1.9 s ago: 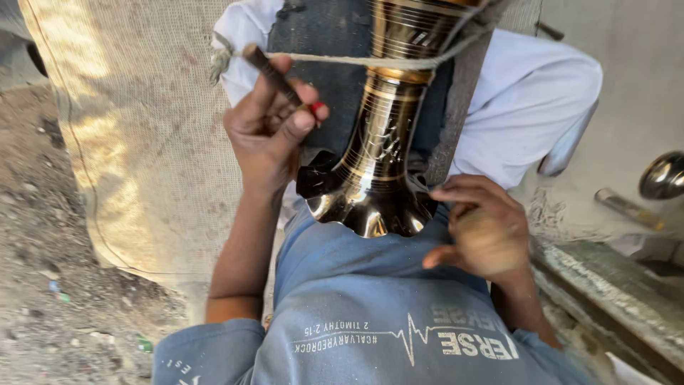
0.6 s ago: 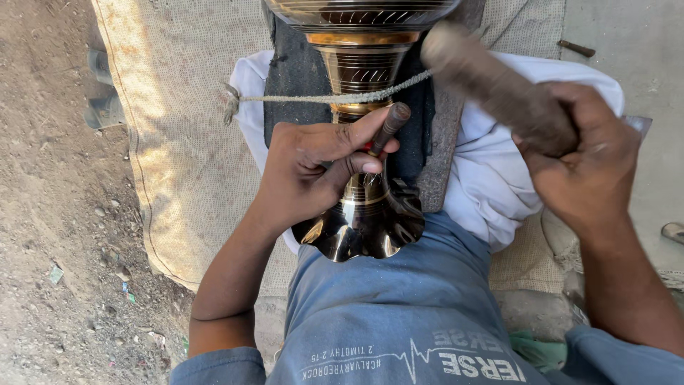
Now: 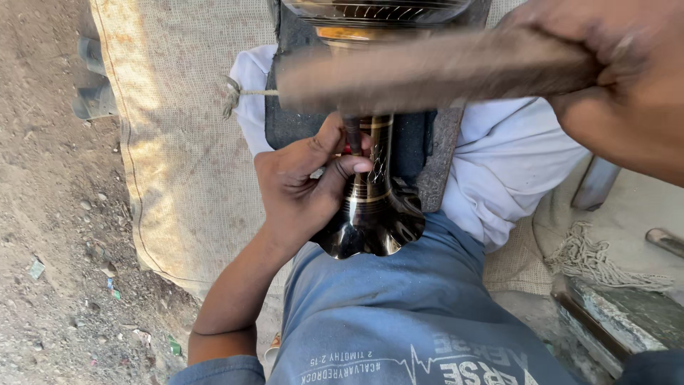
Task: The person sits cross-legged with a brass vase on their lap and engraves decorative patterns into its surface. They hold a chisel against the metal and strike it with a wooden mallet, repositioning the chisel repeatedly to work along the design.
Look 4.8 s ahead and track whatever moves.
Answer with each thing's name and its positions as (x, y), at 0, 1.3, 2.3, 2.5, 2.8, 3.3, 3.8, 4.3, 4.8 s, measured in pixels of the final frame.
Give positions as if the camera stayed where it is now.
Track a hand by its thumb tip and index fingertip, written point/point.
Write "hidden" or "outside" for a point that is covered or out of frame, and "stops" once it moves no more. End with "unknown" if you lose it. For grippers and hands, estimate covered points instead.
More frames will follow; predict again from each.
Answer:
small metal chisel: (354, 137) (352, 135) (267, 129) (269, 129) (260, 141) (330, 106) (332, 104) (398, 120) (423, 159)
wooden stick mallet: (444, 71) (443, 31) (376, 221) (344, 241) (372, 209) (545, 71) (456, 2) (484, 85) (585, 201)
dark engraved brass vase: (369, 45) (369, 45) (366, 61) (355, 67) (349, 65) (359, 62) stops
left hand: (367, 158)/(356, 108) (373, 164)/(347, 109) (287, 141)/(259, 105) (289, 142)/(265, 106) (279, 157)/(251, 110) (357, 134)/(325, 67) (355, 132)/(324, 68) (356, 139)/(396, 132) (359, 163)/(401, 160)
right hand: (526, 88)/(507, 50) (541, 65)/(513, 42) (413, 259)/(414, 203) (414, 257)/(411, 209) (400, 235)/(398, 197) (476, 152)/(510, 110) (514, 74)/(516, 36) (544, 116)/(547, 92) (491, 171)/(518, 170)

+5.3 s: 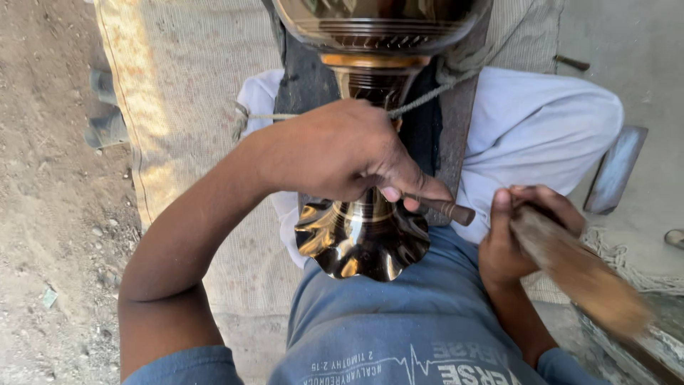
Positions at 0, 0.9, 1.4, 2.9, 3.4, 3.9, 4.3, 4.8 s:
small metal chisel: (435, 205) (446, 191) (386, 138) (431, 151) (434, 205) (439, 185) (441, 188) (369, 151)
wooden stick mallet: (575, 267) (587, 220) (574, 150) (524, 124) (563, 260) (505, 203) (475, 202) (490, 135)
left hand: (390, 193)/(415, 198) (403, 189)/(422, 195) (399, 168)/(402, 103) (368, 176)/(435, 141) (381, 193)/(432, 198) (375, 184)/(421, 190) (383, 182)/(454, 178) (380, 174)/(372, 121)
right hand: (511, 186)/(553, 194) (488, 187)/(516, 179) (494, 178)/(514, 172) (495, 168)/(511, 150) (486, 193)/(517, 191) (470, 184)/(484, 183) (465, 186)/(482, 180) (482, 172)/(504, 160)

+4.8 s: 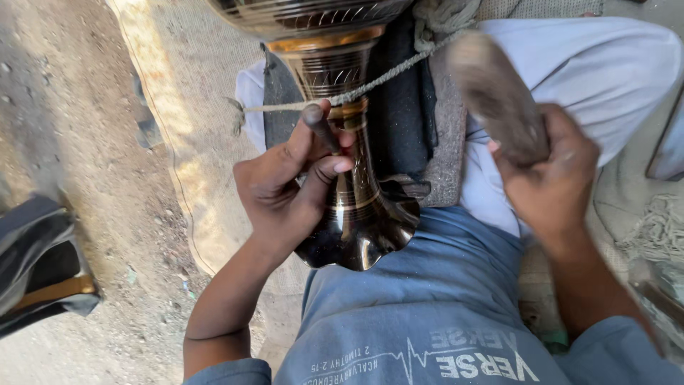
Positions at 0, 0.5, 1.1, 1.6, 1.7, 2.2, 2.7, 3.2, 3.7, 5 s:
small metal chisel: (327, 136) (331, 144) (400, 139) (415, 191) (416, 184) (428, 168) (427, 163) (355, 133) (252, 136) (344, 120)
wooden stick mallet: (498, 98) (395, 75) (496, 81) (615, 233) (616, 222) (494, 135) (473, 160) (603, 32) (369, 244) (493, 4)
dark engraved brass vase: (331, 66) (331, 66) (331, 66) (331, 66) (331, 66) (331, 66) (331, 66) (331, 66) (329, 60) (318, 49)
left hand: (347, 158)/(319, 102) (351, 159)/(330, 120) (352, 159)/(399, 129) (370, 187)/(417, 185) (365, 183)/(405, 185) (367, 178)/(436, 161) (370, 169)/(432, 154) (350, 157)/(351, 115) (273, 150)/(247, 116) (364, 153)/(334, 85)
right hand: (492, 143)/(517, 127) (515, 70)/(507, 41) (504, 133)/(529, 99) (494, 166)/(530, 169) (493, 164)/(533, 165) (469, 155)/(488, 147) (468, 168)/(480, 153) (507, 89)/(524, 44) (418, 268)/(414, 208) (518, 89)/(555, 24)

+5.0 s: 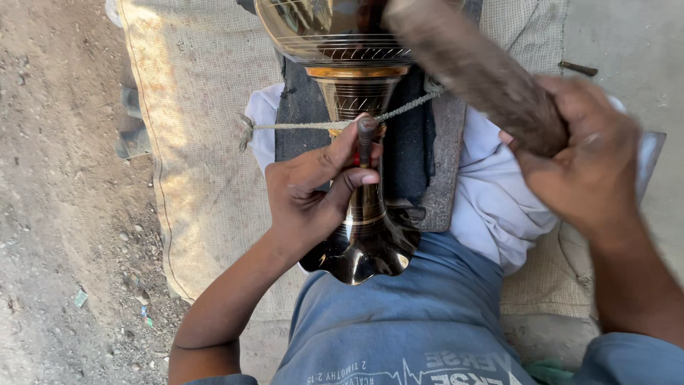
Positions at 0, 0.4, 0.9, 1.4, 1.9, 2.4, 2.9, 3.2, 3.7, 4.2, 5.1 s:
small metal chisel: (364, 148) (376, 145) (410, 175) (343, 144) (346, 150) (338, 150) (338, 150) (363, 153) (414, 176) (349, 146) (334, 150)
wooden stick mallet: (481, 73) (471, 82) (538, 180) (479, 118) (408, 94) (393, 60) (411, 89) (433, 84) (586, 146) (516, 127) (432, 4)
left hand: (376, 176)/(363, 120) (365, 171)/(379, 124) (362, 183)/(397, 184) (361, 170)/(343, 119) (361, 169)/(341, 115) (359, 178)/(334, 122) (360, 178)/(337, 124) (363, 178)/(368, 128) (366, 193)/(406, 174) (362, 173)/(356, 114) (352, 176)/(333, 120)
right hand: (498, 137)/(526, 93) (483, 128)/(491, 88) (483, 184)/(507, 173) (494, 165)/(513, 146) (520, 99)/(476, 64) (489, 89)/(454, 57) (536, 95)/(498, 82) (512, 115)/(491, 91) (493, 187)/(505, 170) (494, 171)/(513, 154) (483, 72)/(452, 43)

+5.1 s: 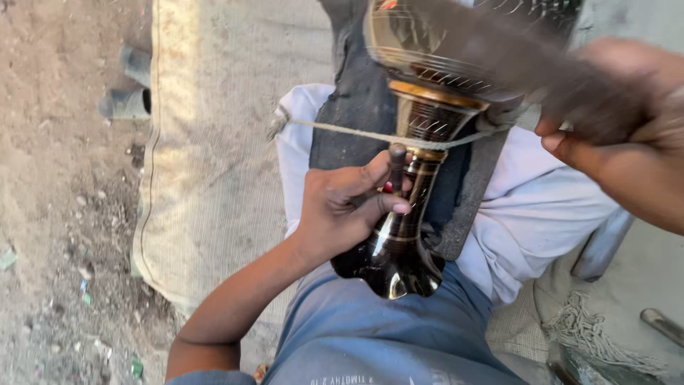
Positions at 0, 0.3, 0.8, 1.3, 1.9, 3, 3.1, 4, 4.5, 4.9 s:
small metal chisel: (395, 174) (396, 180) (438, 196) (466, 231) (432, 180) (381, 178) (381, 178) (401, 183) (376, 167) (436, 188)
wooden stick mallet: (524, 64) (483, 132) (666, 139) (573, 248) (528, 149) (468, 123) (473, 78) (530, 144) (488, 141) (529, 136)
left hand: (404, 202)/(406, 147) (405, 203)/(408, 146) (408, 215)/(451, 178) (401, 228)/(447, 225) (405, 197)/(443, 160) (391, 210)/(393, 161) (392, 209)/(392, 159) (395, 207)/(409, 168) (388, 202)/(387, 155) (414, 205)/(450, 163)
right hand: (553, 136)/(535, 104) (556, 147)/(527, 115) (562, 190)/(579, 166) (531, 232)/(547, 224) (553, 178)/(562, 149) (600, 151)/(554, 116) (560, 145)/(541, 109) (564, 186)/(578, 157) (574, 191)/(561, 165) (538, 202)/(553, 172)

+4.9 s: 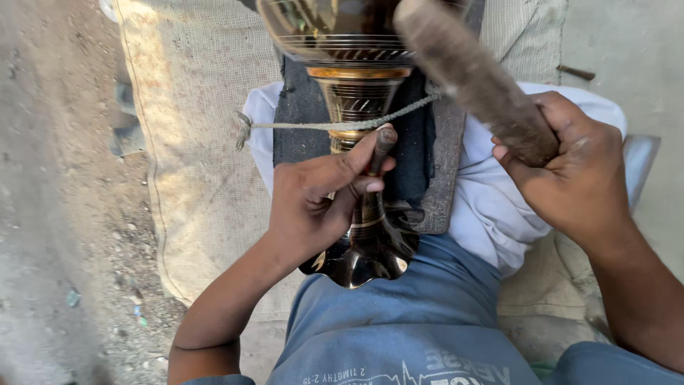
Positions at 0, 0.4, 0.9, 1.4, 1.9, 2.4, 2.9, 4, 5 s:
small metal chisel: (377, 158) (389, 159) (348, 162) (361, 160) (399, 167) (424, 199) (372, 166) (356, 181) (389, 172)
wooden stick mallet: (478, 80) (438, 120) (500, 52) (556, 61) (450, 138) (581, 216) (497, 144) (438, 123) (557, 120)
left hand: (365, 180)/(380, 129) (363, 180)/(399, 132) (367, 185)/(357, 138) (372, 181)/(367, 134) (361, 197)/(400, 165) (376, 215)/(411, 205) (370, 191)/(382, 141) (362, 195)/(361, 151) (375, 195)/(410, 149)
right hand: (503, 150)/(511, 114) (489, 147)/(496, 108) (523, 122)/(499, 91) (512, 113)/(511, 58) (498, 171)/(506, 139) (481, 205)/(508, 195) (472, 195)/(487, 184) (530, 145)/(521, 102) (505, 167)/(514, 136)

